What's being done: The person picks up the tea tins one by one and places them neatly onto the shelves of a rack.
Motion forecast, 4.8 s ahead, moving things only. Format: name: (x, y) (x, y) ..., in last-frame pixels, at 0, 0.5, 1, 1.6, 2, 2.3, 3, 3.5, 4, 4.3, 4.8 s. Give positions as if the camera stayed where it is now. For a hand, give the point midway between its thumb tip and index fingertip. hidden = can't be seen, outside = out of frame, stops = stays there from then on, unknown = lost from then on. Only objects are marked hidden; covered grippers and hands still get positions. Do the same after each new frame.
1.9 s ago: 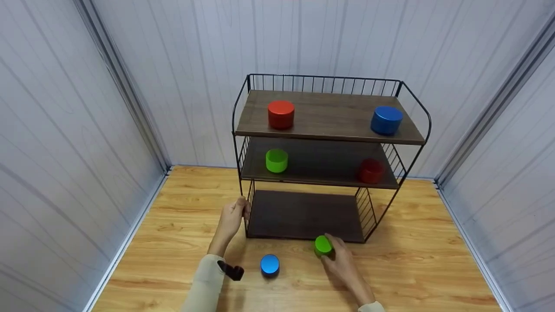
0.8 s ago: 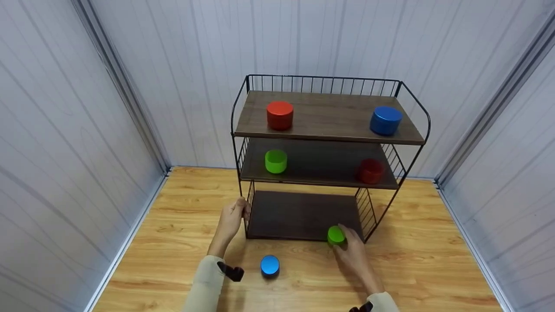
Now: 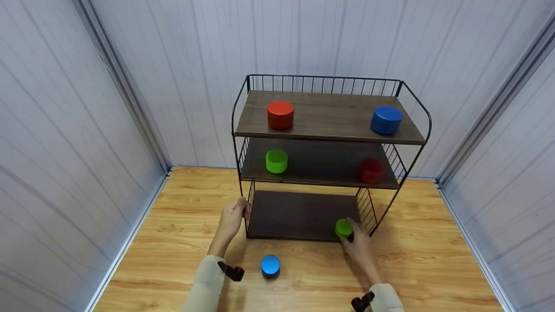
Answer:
right hand: (342, 226) (346, 223) (347, 223) (348, 224) (347, 226) (347, 227) (339, 230) (326, 236) (318, 238) (312, 241) (302, 248)

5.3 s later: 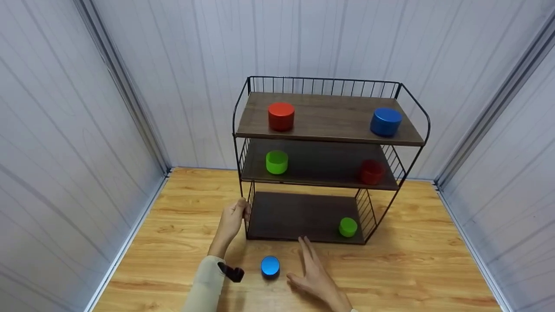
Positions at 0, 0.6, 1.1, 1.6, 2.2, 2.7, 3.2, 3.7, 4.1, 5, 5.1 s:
blue round tea tin: (271, 267) (271, 267) (271, 267) (271, 267) (271, 267) (270, 267) (271, 267) (270, 266) (270, 264) (267, 253) (267, 251)
right hand: (291, 253) (281, 259) (277, 260) (272, 258) (268, 261) (267, 261) (268, 262) (268, 261) (267, 260) (264, 249) (264, 247)

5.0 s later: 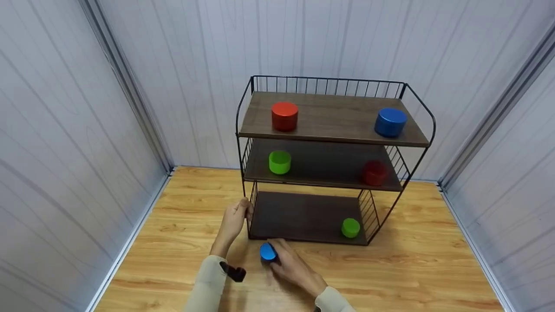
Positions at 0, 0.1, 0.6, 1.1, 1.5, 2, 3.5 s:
blue round tea tin: (269, 253) (269, 251) (267, 243) (267, 235) (268, 233) (266, 229) (264, 227)
right hand: (266, 249) (266, 246) (265, 240) (264, 233) (264, 229) (264, 225) (263, 223)

